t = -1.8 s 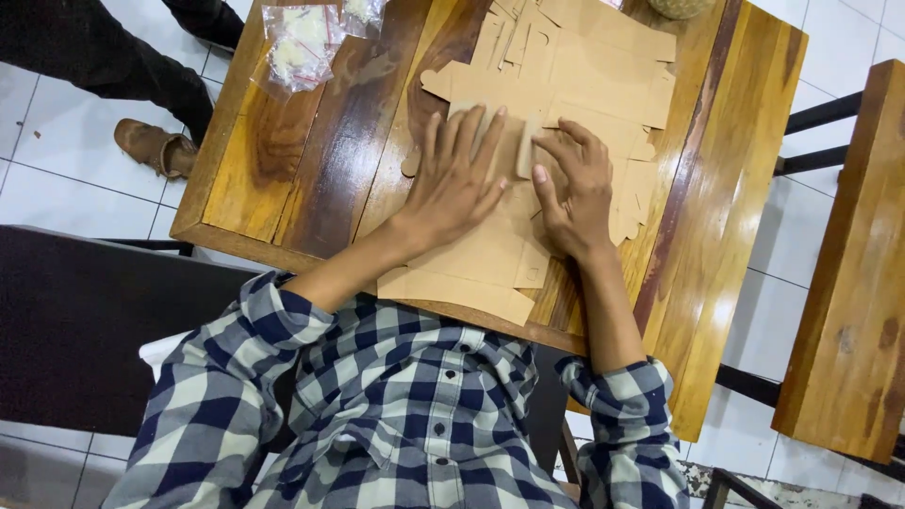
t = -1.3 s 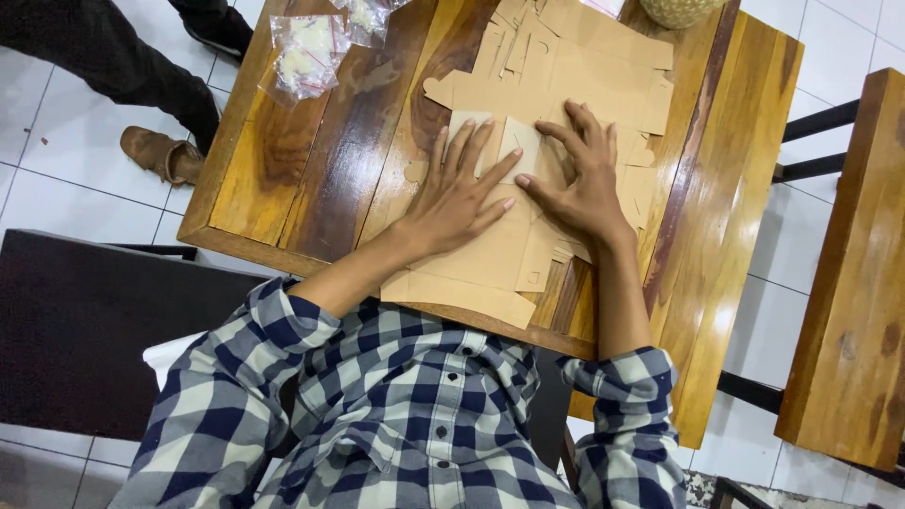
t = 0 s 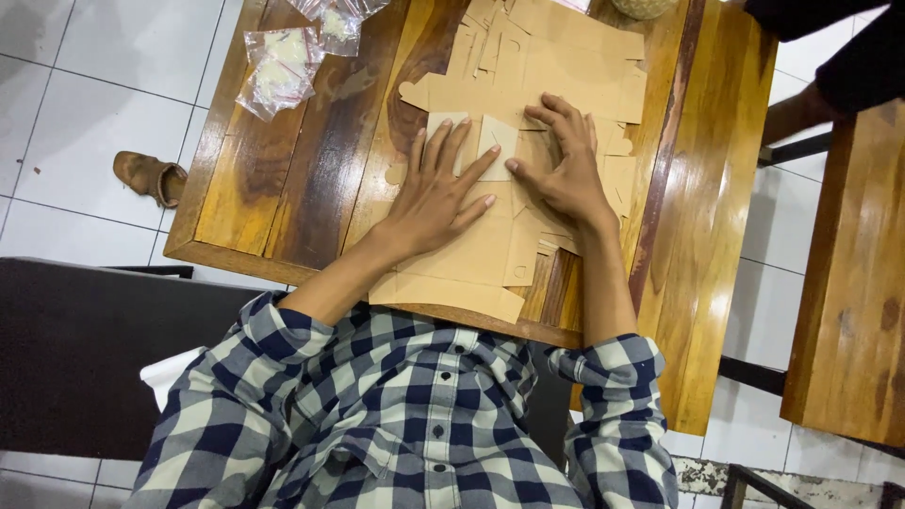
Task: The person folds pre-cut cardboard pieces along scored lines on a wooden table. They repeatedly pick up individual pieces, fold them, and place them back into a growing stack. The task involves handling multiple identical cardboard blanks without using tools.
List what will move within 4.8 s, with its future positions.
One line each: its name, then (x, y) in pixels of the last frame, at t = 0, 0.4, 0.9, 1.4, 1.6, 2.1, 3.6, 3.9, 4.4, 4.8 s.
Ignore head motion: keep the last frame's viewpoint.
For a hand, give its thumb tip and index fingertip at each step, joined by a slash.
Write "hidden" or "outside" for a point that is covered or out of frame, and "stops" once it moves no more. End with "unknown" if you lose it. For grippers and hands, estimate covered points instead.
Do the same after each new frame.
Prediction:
left hand: (491, 199)/(499, 151) (480, 181)/(478, 119) (436, 142)/(444, 110) (427, 160)/(446, 89) (431, 148)/(444, 84) (434, 113)/(437, 83) (432, 135)/(442, 85) (432, 123)/(439, 81) (430, 131)/(439, 82) (430, 158)/(447, 90)
right hand: (503, 163)/(525, 111) (501, 180)/(519, 117) (502, 127)/(494, 92) (500, 149)/(454, 129) stops

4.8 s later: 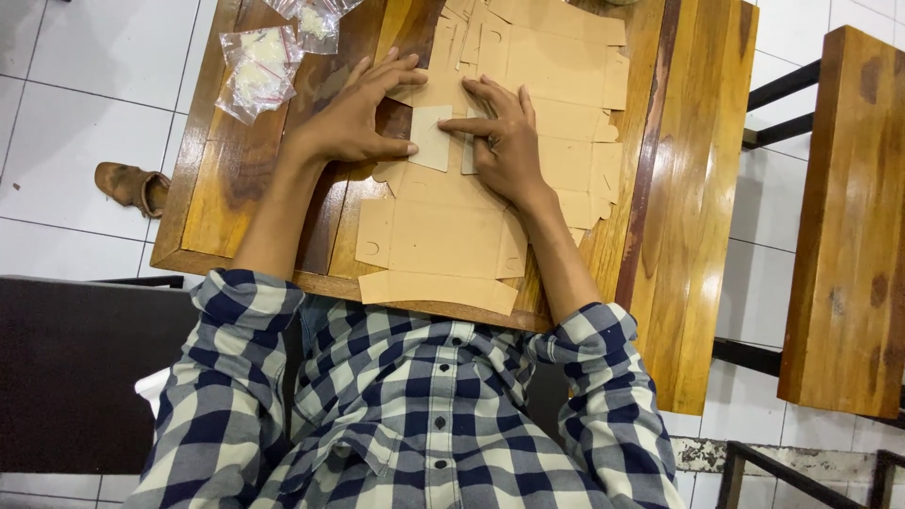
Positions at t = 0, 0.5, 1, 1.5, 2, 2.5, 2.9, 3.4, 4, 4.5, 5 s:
tan die-cut cardboard box blank: (447, 181) (449, 181) (453, 182) (455, 156) (498, 85) (431, 182) (419, 186) (433, 148) (425, 145) stops
left hand: (416, 153)/(430, 83) (418, 126)/(423, 81) (432, 117)/(406, 84) (378, 98)/(385, 66) (408, 140)/(412, 134) (475, 263)/(486, 261) (494, 240)/(481, 177) (505, 193)/(501, 116) (491, 164)/(491, 105) (494, 186)/(503, 120) (493, 186)/(500, 124)
right hand: (484, 136)/(440, 122) (455, 133)/(459, 96) (529, 140)/(535, 90) (550, 125)/(570, 66) (625, 73)/(642, 63) (585, 102)/(571, 96) (537, 151)/(550, 122) (560, 115)/(567, 103) (505, 153)/(515, 110) (499, 181)/(533, 103) (495, 184)/(531, 103)

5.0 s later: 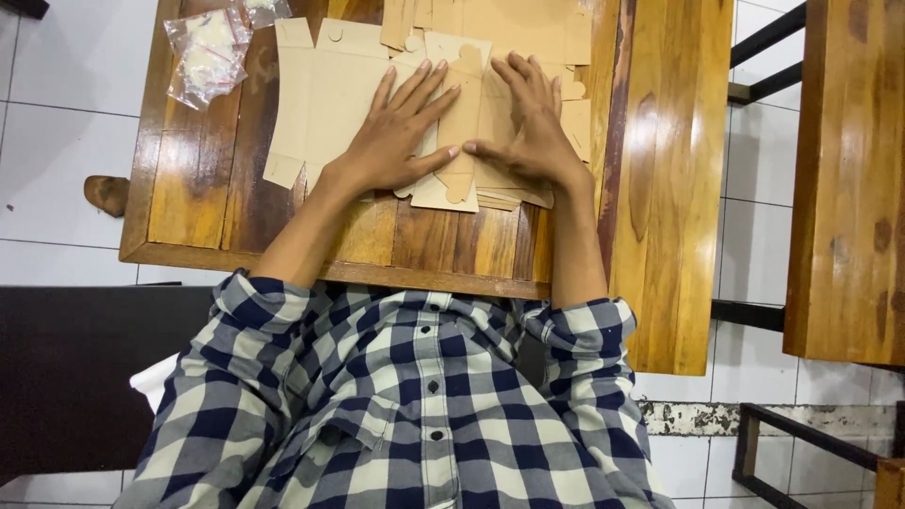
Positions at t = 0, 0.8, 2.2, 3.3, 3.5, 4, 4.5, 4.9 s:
tan die-cut cardboard box blank: (386, 116) (385, 117) (385, 117) (384, 117) (386, 117) (387, 116) (414, 99) (319, 70)
left hand: (459, 151)/(461, 86) (459, 150)/(461, 87) (461, 151)/(463, 87) (461, 150)/(449, 68) (460, 135)/(442, 68) (467, 133)/(486, 94) (461, 143)/(477, 114) (457, 205)/(465, 186)
right hand: (461, 149)/(491, 61) (472, 76)/(495, 51) (467, 158)/(496, 48) (470, 105)/(501, 45) (466, 129)/(493, 45) (479, 86)/(493, 77) (524, 58)/(520, 39) (484, 89)/(466, 70)

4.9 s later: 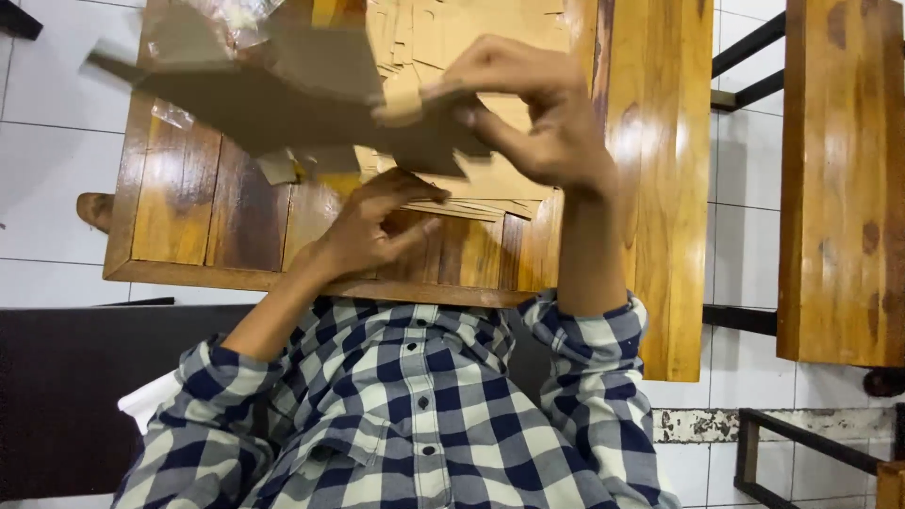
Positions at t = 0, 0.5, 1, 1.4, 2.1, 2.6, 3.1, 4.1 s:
tan die-cut cardboard box blank: (290, 96) (375, 112) (375, 127) stops
left hand: (437, 221)/(445, 202) (283, 62)/(293, 14) (424, 150)/(427, 91) (440, 120)/(434, 77) (442, 145)/(444, 90) stops
right hand: (455, 110)/(435, 93) (509, 155)/(488, 158) (478, 161)/(476, 74) (437, 151)/(450, 45) (451, 173)/(469, 70) (452, 126)/(471, 68) (459, 100)/(477, 71) (455, 169)/(471, 71)

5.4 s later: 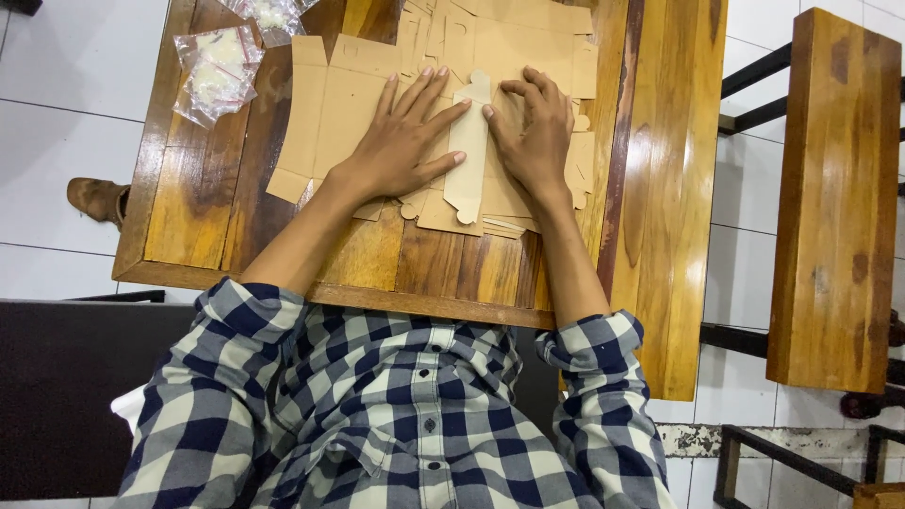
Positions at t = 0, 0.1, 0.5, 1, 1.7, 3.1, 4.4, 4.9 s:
tan die-cut cardboard box blank: (392, 133) (392, 134) (392, 133) (393, 132) (401, 138) (378, 157) (367, 84) (378, 120)
left hand: (465, 156)/(471, 100) (465, 157)/(470, 100) (466, 156)/(454, 86) (467, 153)/(458, 84) (485, 199)/(507, 145) (395, 189)/(276, 134) (363, 137)/(367, 141) (382, 138)/(384, 134)
right hand: (486, 106)/(501, 87) (486, 107)/(501, 87) (476, 148)/(496, 89) (478, 191)/(500, 82) (523, 100)/(525, 81) (554, 172)/(555, 174) (552, 156)/(546, 158) (504, 215)/(496, 216)

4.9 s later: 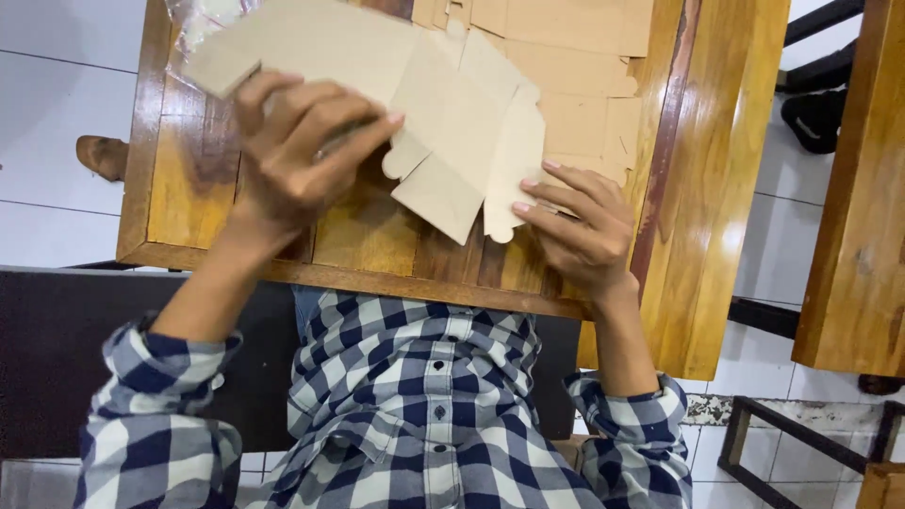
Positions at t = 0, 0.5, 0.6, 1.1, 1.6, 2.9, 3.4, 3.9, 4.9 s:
tan die-cut cardboard box blank: (389, 92) (499, 38) (496, 42) (501, 50) (500, 59) (483, 60) stops
left hand: (393, 112)/(396, 110) (456, 18)/(463, 21) (452, 26)/(458, 32) (433, 112)/(462, 78) (475, 202)/(480, 159) (473, 214)/(495, 182) (473, 214)/(496, 182) (474, 212)/(494, 182) (479, 209)/(494, 184)
right hand: (529, 202)/(521, 204) (555, 178)/(539, 177) (512, 191)/(490, 187) (459, 183)/(458, 148) (574, 192)/(570, 179) (505, 193)/(509, 120) (508, 166)/(512, 118) (506, 192)/(506, 122) (507, 163)/(509, 123)

